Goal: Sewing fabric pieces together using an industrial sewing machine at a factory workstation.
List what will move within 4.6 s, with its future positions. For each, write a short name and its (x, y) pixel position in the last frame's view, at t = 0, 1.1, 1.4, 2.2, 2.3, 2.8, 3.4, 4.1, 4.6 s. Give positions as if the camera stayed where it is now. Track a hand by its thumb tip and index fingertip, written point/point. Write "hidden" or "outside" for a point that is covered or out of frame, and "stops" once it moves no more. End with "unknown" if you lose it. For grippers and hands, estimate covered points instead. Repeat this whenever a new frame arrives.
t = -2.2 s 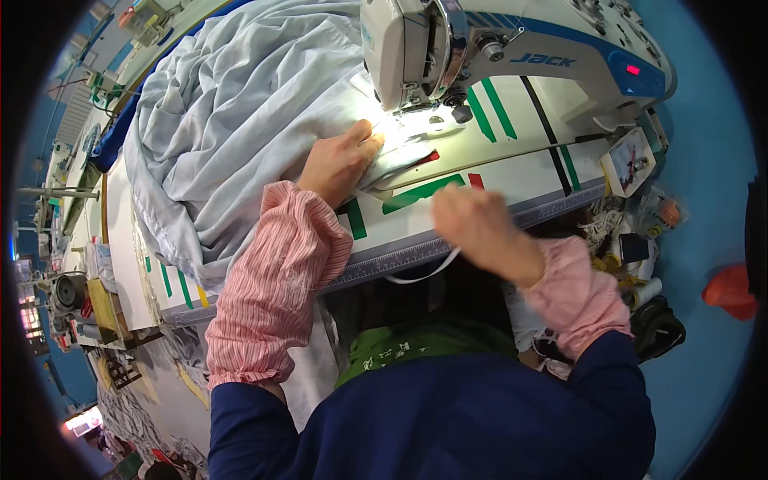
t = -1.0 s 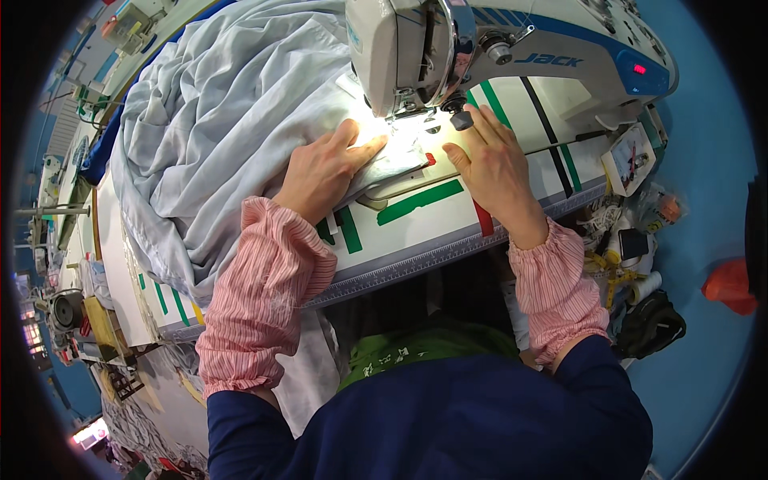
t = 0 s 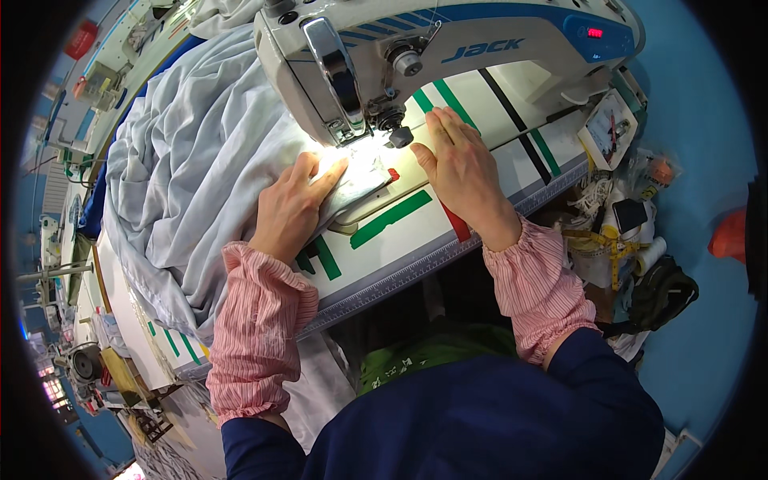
light gray-blue fabric: (210, 168) (202, 174) (203, 170) (204, 171) (204, 172) (203, 167) (196, 161) (229, 178) (237, 183)
left hand: (315, 189)/(344, 164) (315, 177)/(339, 155) (315, 177)/(339, 155) (317, 183)/(344, 160) (316, 180)/(342, 157) (315, 173)/(332, 154) (304, 178)/(311, 163) (362, 222)/(352, 206) (348, 182)/(323, 171)
right hand: (415, 146)/(433, 114) (392, 133)/(402, 114) (382, 132)/(386, 123) (388, 177)/(372, 171) (389, 174)/(371, 168) (397, 165)/(376, 150) (351, 209)/(335, 197) (451, 285)/(447, 282) (438, 291)/(434, 287)

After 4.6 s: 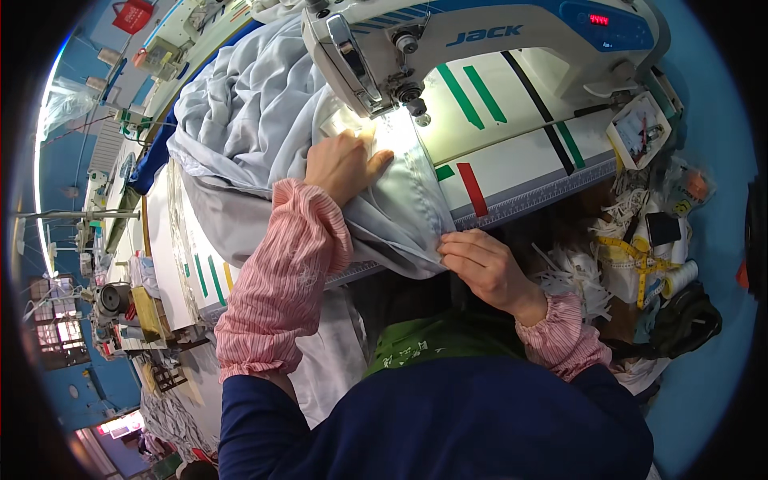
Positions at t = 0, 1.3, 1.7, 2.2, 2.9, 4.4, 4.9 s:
light gray-blue fabric: (286, 144) (312, 221) (308, 182) (298, 152) (302, 168) (270, 138) (270, 145)
left hand: (385, 156)/(365, 145) (430, 373)/(429, 368) (410, 212)/(424, 205) (416, 167)/(418, 165) (430, 210)/(421, 179) (375, 149)/(376, 141) (383, 184)/(389, 171)
right hand: (454, 265)/(449, 258) (443, 325)/(433, 323) (451, 315)/(446, 311) unknown

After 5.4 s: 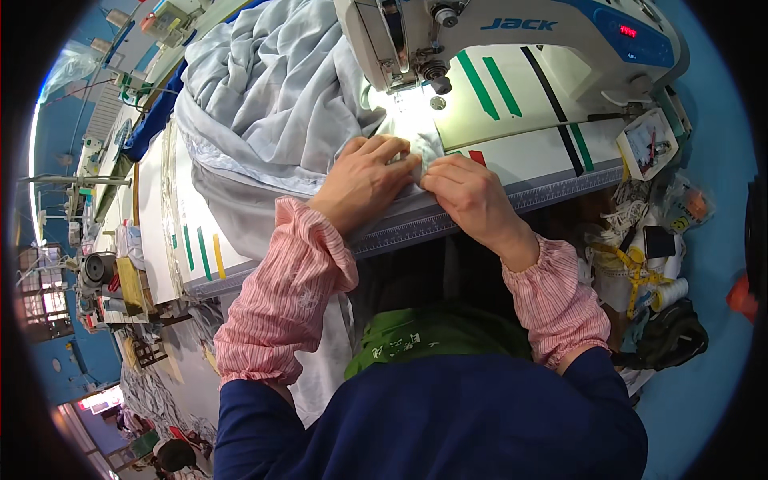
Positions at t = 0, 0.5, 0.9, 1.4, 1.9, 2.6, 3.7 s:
light gray-blue fabric: (278, 114) (269, 101) (267, 95) (260, 73) (265, 94) (267, 90) (266, 83)
left hand: (405, 179)/(419, 157) (387, 130)/(396, 115) (394, 138)/(398, 120) (328, 105)/(341, 99) (386, 142)/(400, 125) (378, 131)/(392, 113) (374, 123)/(388, 108)
right hand: (437, 190)/(429, 181) (421, 143)/(413, 136) (429, 124)/(418, 121) (427, 118)/(431, 115) (427, 130)/(425, 120) (429, 125)/(422, 110) (434, 93)/(438, 84)

